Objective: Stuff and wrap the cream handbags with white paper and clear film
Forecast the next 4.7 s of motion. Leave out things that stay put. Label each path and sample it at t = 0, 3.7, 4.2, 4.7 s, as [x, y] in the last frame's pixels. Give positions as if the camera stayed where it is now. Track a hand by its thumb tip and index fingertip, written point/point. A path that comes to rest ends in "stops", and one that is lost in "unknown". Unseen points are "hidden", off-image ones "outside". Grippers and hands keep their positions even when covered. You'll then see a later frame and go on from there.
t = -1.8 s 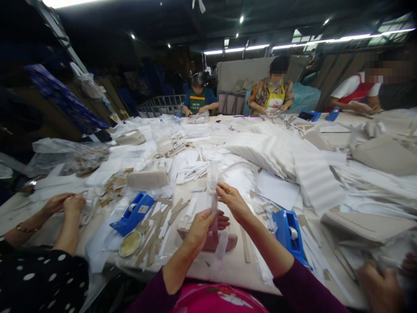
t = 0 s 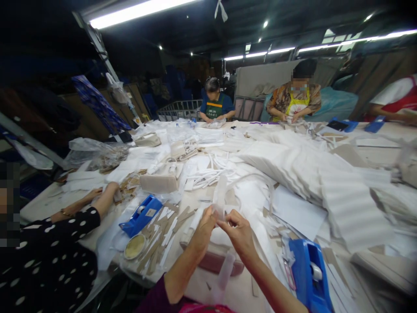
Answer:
white wrapping strip: [220, 207] [224, 217] [223, 214] [224, 222]
left hand: [215, 213]/[219, 207] [225, 201]/[228, 210] [222, 204]/[221, 212] [222, 214]/[222, 217]
right hand: [219, 222]/[225, 231] [223, 224]/[223, 223] [228, 225]/[226, 224] [242, 247]/[226, 232]

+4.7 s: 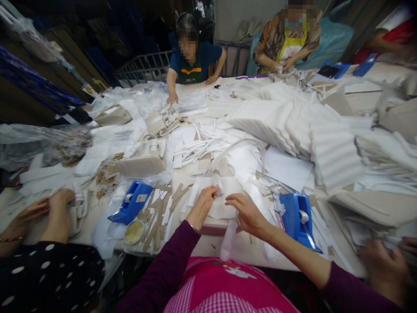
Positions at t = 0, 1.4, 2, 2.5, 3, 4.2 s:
white wrapping strip: [220, 196] [229, 198] [222, 193] [221, 189] [221, 192] [220, 193]
beige paper strip: [252, 235] [252, 235] [252, 235] [252, 235] [252, 235] [239, 188]
left hand: [218, 188]/[218, 191] [223, 193]/[222, 192] [225, 197]/[225, 198] [228, 196]/[226, 198] [228, 196]/[225, 195] [225, 196]/[222, 196]
right hand: [242, 216]/[225, 206] [233, 210]/[232, 210] [227, 203]/[229, 208] [225, 199]/[224, 205] [252, 207]/[245, 207] [248, 190]/[250, 191]

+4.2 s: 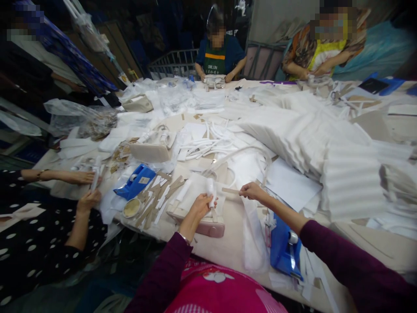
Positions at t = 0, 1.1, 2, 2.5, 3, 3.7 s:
white wrapping strip: [211, 191] [211, 192] [209, 198] stops
beige paper strip: [231, 191] [217, 191] [201, 190] [198, 193] [197, 196] [200, 192]
right hand: [240, 195]/[242, 197] [221, 190]/[220, 191] [209, 190]/[207, 190] [209, 192]/[205, 193] [205, 193]/[207, 195] [219, 191]/[205, 191]

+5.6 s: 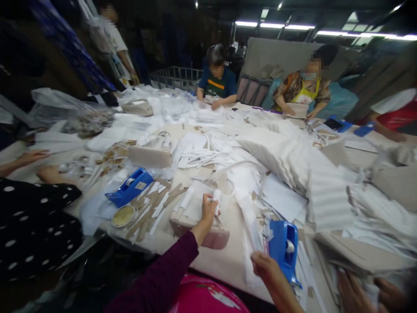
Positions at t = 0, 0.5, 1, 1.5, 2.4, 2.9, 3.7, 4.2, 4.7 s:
left hand: [218, 201]/[212, 198] [217, 200]/[211, 195] [218, 201]/[213, 202] [218, 202]/[213, 202] [217, 201]/[213, 202] [201, 202]/[203, 194] [189, 185]/[185, 188] [188, 188]/[191, 189] [194, 183]/[196, 180]

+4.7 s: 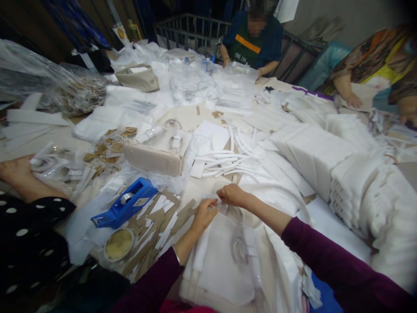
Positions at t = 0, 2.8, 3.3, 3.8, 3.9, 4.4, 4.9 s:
cream handbag: [222, 263] [231, 276] stops
strap in clear film: [220, 204] hidden [252, 282] [262, 280] [268, 290] [280, 309] [303, 310]

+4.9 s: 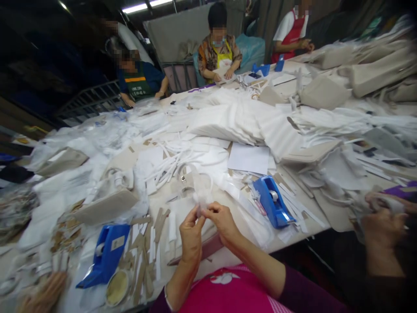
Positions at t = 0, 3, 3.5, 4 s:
strap in clear film: [201, 202] [176, 212] stops
left hand: [205, 215]/[198, 205] [170, 202]/[179, 206] [170, 199]/[181, 205] [172, 199]/[179, 201]

